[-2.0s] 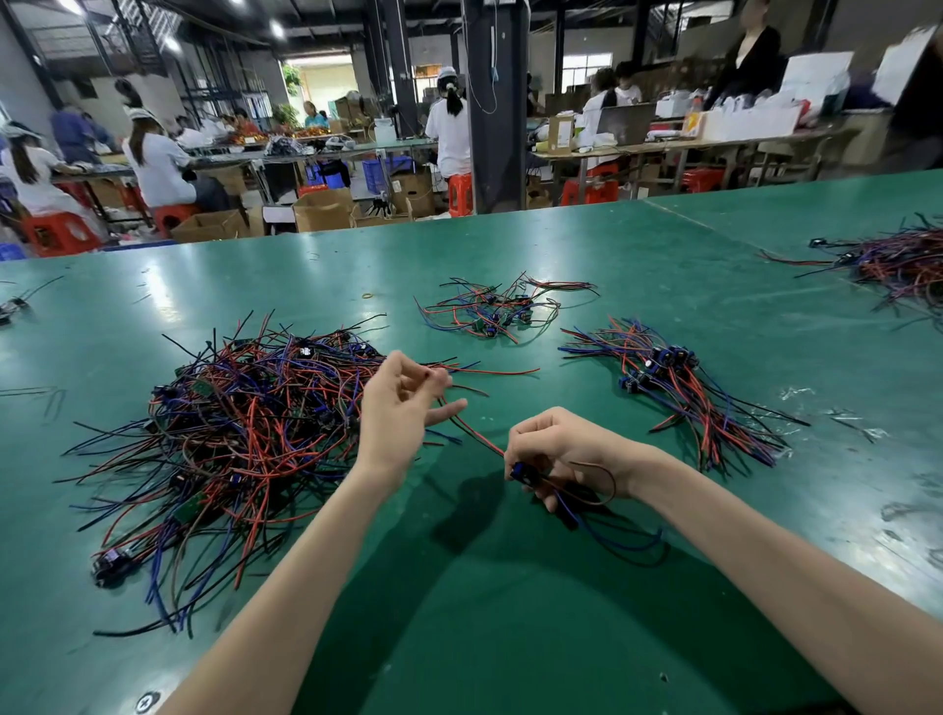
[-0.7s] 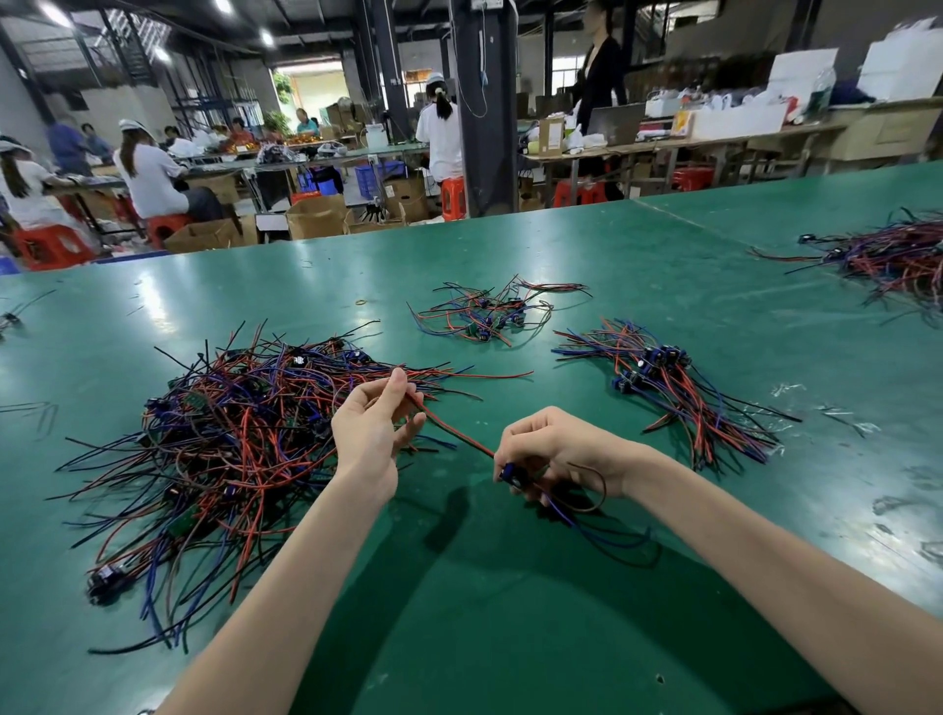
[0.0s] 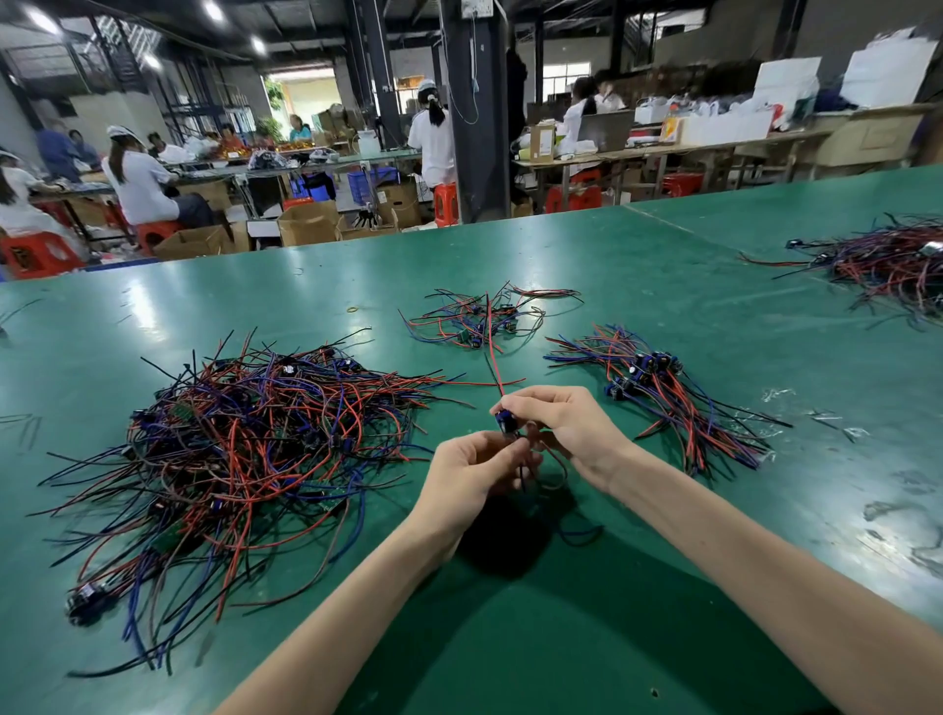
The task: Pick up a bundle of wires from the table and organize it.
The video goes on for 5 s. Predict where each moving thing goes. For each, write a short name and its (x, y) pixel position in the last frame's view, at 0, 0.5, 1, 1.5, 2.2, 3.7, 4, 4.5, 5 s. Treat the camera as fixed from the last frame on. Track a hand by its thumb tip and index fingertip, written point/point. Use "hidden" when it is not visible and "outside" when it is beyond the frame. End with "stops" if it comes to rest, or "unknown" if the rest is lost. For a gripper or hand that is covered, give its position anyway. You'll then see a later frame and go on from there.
small circuit module with colored wires: (507, 420) (494, 413) (492, 410) (498, 406) (493, 409) (568, 362) (558, 366) (537, 375) (509, 400)
left hand: (525, 445)/(535, 449) (510, 436)/(522, 439) (508, 441)/(510, 445) (502, 434)/(514, 441) (497, 435)/(520, 446) (525, 459)/(557, 451) (497, 424)/(539, 445) (472, 420)/(537, 460) (512, 449)/(531, 458)
right hand: (502, 402)/(496, 411) (489, 421)/(487, 426) (496, 431)/(483, 414) (498, 428)/(490, 403) (492, 436)/(489, 400) (560, 374)/(556, 371) (547, 385)/(542, 373) (533, 392)/(515, 377) (498, 430)/(495, 407)

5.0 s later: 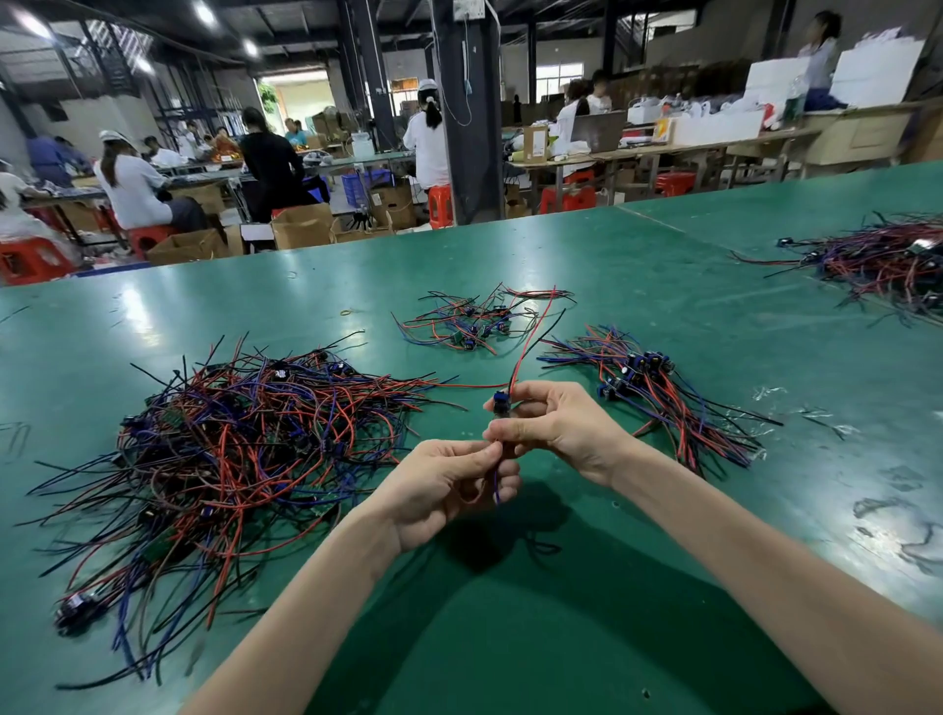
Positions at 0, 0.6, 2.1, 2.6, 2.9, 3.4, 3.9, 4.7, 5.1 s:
small circuit module with colored wires: (501, 402) (498, 411) (527, 385) (546, 378) (536, 384) (526, 399) (522, 393) (550, 374) (542, 384)
left hand: (505, 451)/(524, 460) (511, 458)/(519, 471) (519, 465)/(534, 465) (535, 478)/(556, 477) (540, 461)/(559, 446) (526, 441)/(541, 460) (502, 424)/(523, 450) (548, 463)/(562, 499) (545, 455)/(551, 500)
right hand: (490, 433)/(487, 410) (489, 430)/(481, 416) (513, 405)/(524, 390) (531, 395)/(540, 382) (524, 400)/(529, 382) (515, 415)/(519, 402) (512, 409)/(517, 397) (537, 387)/(542, 386) (531, 395)/(534, 391)

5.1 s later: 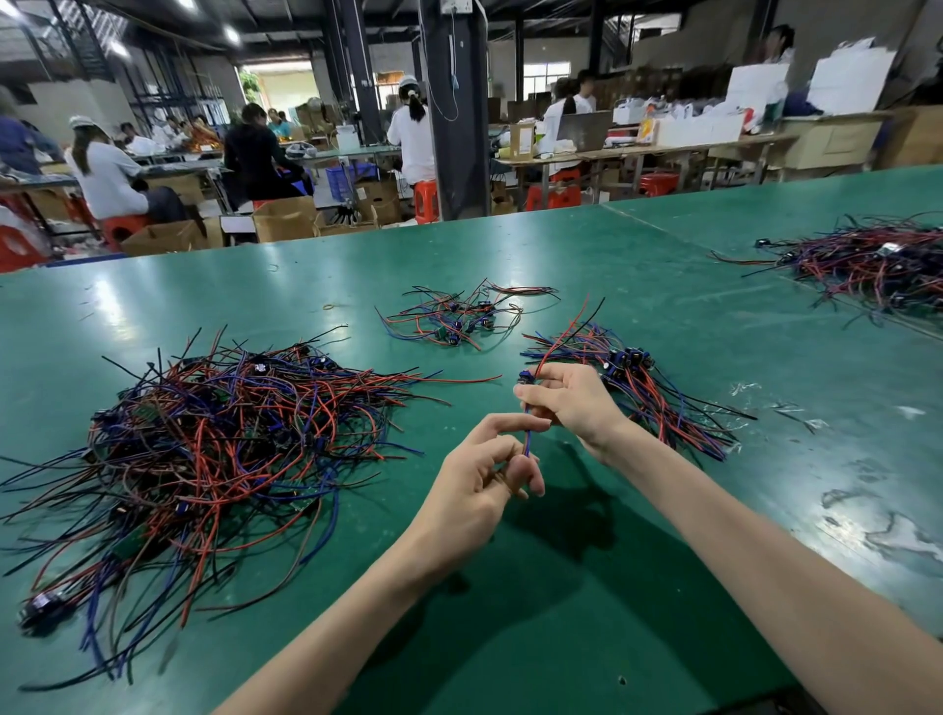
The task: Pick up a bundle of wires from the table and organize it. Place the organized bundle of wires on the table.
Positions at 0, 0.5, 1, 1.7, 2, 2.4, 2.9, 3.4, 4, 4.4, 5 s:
small circuit module with colored wires: (526, 379) (523, 387) (532, 370) (574, 320) (628, 357) (628, 350) hidden hidden hidden hidden hidden
left hand: (528, 449)/(533, 493) (522, 447)/(538, 483) (531, 458)/(538, 497) (536, 464)/(548, 486) (522, 465)/(542, 473) (520, 462)/(537, 469) (517, 457)/(530, 460) (262, 356)/(273, 348) (280, 388)/(270, 388) (278, 362)/(278, 357) (257, 299)/(248, 288)
right hand: (514, 391)/(518, 387) (511, 399)/(514, 389) (518, 384)/(522, 381) (568, 336)/(559, 328) (625, 359)/(625, 358) (626, 355)/(631, 324) (575, 374)/(596, 310) (496, 420)/(497, 394) (487, 404)/(476, 387) (490, 408)/(477, 395) (487, 407)/(475, 398)

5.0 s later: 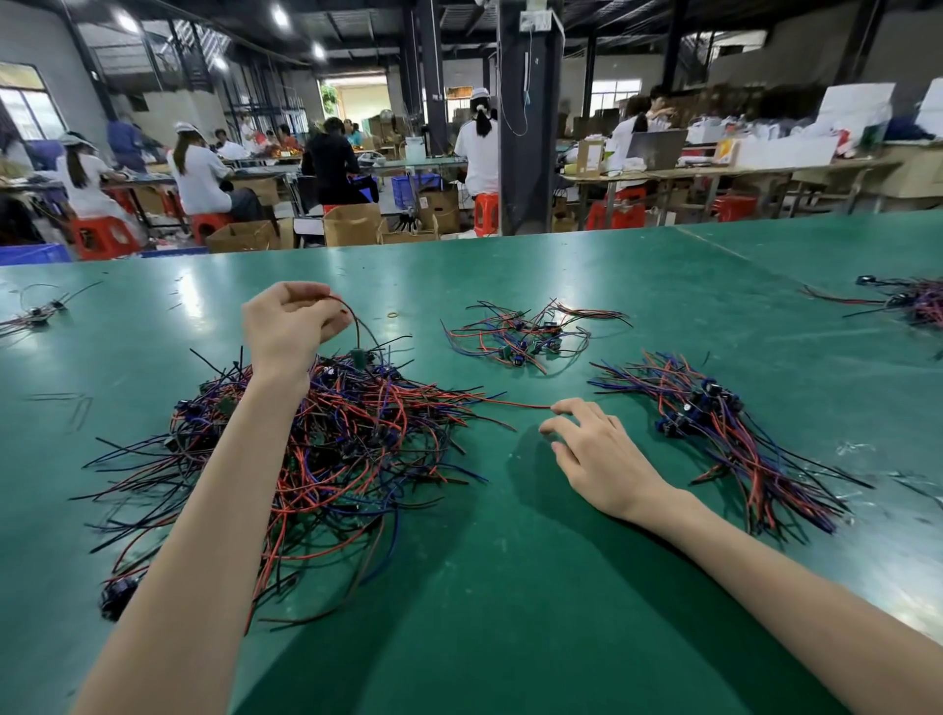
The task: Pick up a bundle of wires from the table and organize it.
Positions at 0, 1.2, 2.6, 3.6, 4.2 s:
small circuit module with colored wires: (359, 354) (450, 323) (536, 363) (510, 343) hidden
left hand: (337, 308)/(331, 297) (425, 250)/(414, 193) (450, 365)/(445, 361) (282, 386)/(284, 400) (315, 404)/(303, 431)
right hand: (554, 437)/(541, 425) (554, 406)/(547, 381) (519, 362)/(535, 364) (512, 329)/(529, 316) (531, 400)/(524, 389)

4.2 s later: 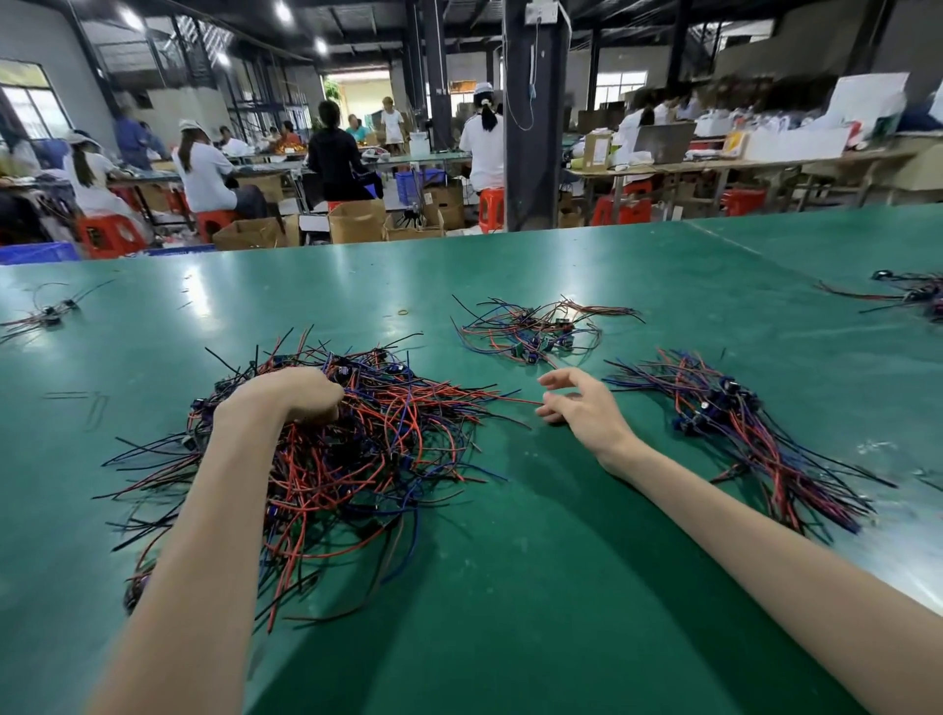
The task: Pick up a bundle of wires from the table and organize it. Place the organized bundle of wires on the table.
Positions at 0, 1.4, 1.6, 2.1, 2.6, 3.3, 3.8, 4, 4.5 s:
small circuit module with colored wires: (336, 410) (486, 292) (520, 320) (534, 392) (528, 391) (524, 385) (525, 373) (521, 359) (544, 345)
left hand: (334, 401)/(323, 429) (477, 295)/(490, 282) (511, 322)/(523, 311) (534, 393)/(528, 388) (523, 392)/(530, 396) (506, 393)/(518, 394) (514, 384)/(519, 384) (511, 363)/(511, 361) (415, 302)/(427, 302)
right hand: (549, 397)/(542, 386) (545, 404)/(537, 397) (539, 406)/(534, 395) (532, 412)/(528, 413) (548, 408)/(553, 409) (546, 403)/(541, 404) (528, 405)/(501, 422) (512, 404)/(494, 419) (546, 345)/(554, 353)

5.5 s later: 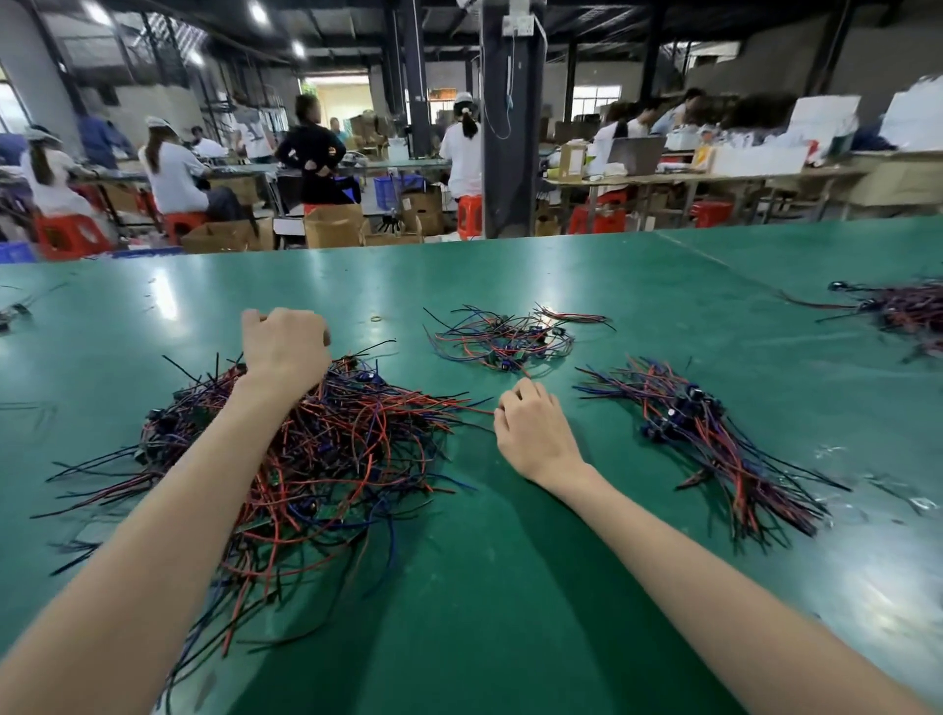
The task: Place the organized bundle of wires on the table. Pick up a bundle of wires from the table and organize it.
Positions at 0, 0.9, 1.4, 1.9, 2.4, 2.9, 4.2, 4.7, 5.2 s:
small circuit module with colored wires: hidden (331, 370) (297, 261) (427, 360) (480, 415) (487, 419) (505, 430) (507, 435) (505, 443)
left hand: (306, 339)/(324, 340) (317, 367)/(312, 378) (298, 255)/(289, 236) (439, 326)/(437, 343) (483, 388)/(490, 413) (479, 432)/(490, 428) (503, 445)/(504, 445) (511, 438)/(511, 456) (506, 439)/(520, 457)
right hand: (498, 402)/(502, 405) (506, 405)/(510, 412) (505, 404)/(508, 412) (501, 398)/(494, 404) (474, 431)/(471, 397) (488, 426)/(488, 412) (510, 416)/(508, 418) (507, 429)/(505, 431) (496, 429)/(499, 432)

